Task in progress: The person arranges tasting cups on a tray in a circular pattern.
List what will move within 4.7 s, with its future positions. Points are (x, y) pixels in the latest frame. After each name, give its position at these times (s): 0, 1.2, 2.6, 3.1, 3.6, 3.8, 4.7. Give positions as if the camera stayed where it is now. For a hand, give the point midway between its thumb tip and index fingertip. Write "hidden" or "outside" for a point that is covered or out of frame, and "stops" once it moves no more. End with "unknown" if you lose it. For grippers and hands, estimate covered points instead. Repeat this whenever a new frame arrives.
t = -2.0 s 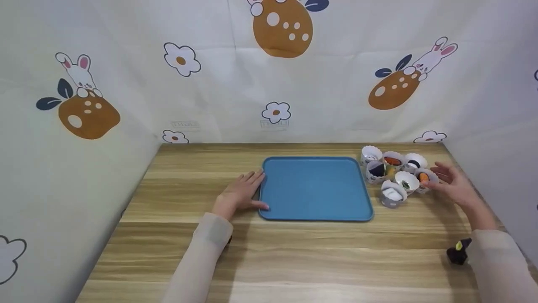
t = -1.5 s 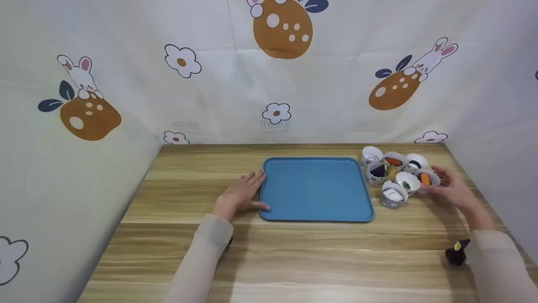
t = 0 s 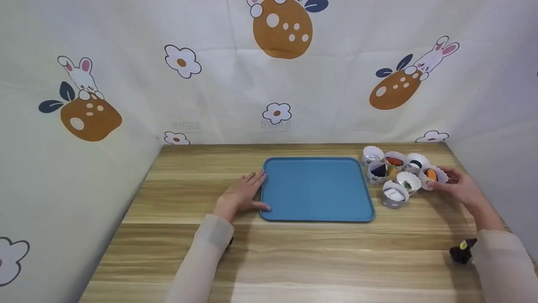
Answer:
paper cup with orange sushi piece: (433, 178) (432, 168) (410, 159) (398, 157) (382, 155) (375, 155) (351, 156)
right hand: (429, 178) (428, 169) (407, 160) (394, 157) (379, 156) (372, 156) (347, 156)

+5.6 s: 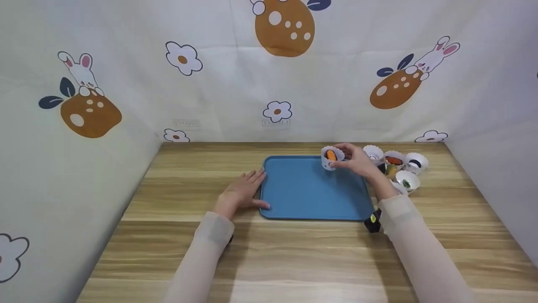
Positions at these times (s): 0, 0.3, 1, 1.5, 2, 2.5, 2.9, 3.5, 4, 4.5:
paper cup with orange sushi piece: (332, 158) (328, 160) (319, 158) (315, 158) stops
right hand: (329, 158) (325, 160) (317, 158) (312, 158) (311, 160) (312, 159) (316, 157) (323, 155) (331, 152) (343, 150)

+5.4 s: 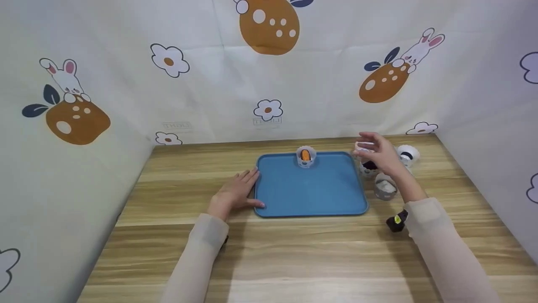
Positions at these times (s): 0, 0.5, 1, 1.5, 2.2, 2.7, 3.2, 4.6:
right hand: (354, 144) (370, 147) (386, 151) (398, 158) (401, 167) (398, 171) stops

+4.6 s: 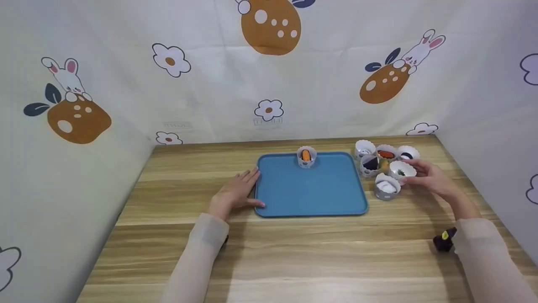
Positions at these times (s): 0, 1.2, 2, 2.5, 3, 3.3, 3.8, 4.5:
paper cup with green food piece: (403, 173) (400, 161) (384, 157) (369, 159) (360, 160) (355, 160) (345, 160) (334, 162)
right hand: (399, 174) (399, 161) (381, 157) (367, 158) (357, 159) (352, 159) (342, 160) (331, 161)

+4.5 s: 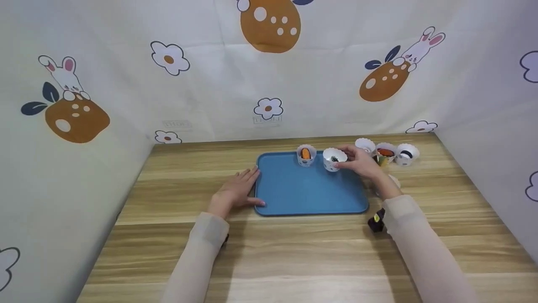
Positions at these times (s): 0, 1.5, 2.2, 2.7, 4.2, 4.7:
right hand: (331, 160) (323, 161) (324, 161) (327, 159) (353, 155) (371, 160)

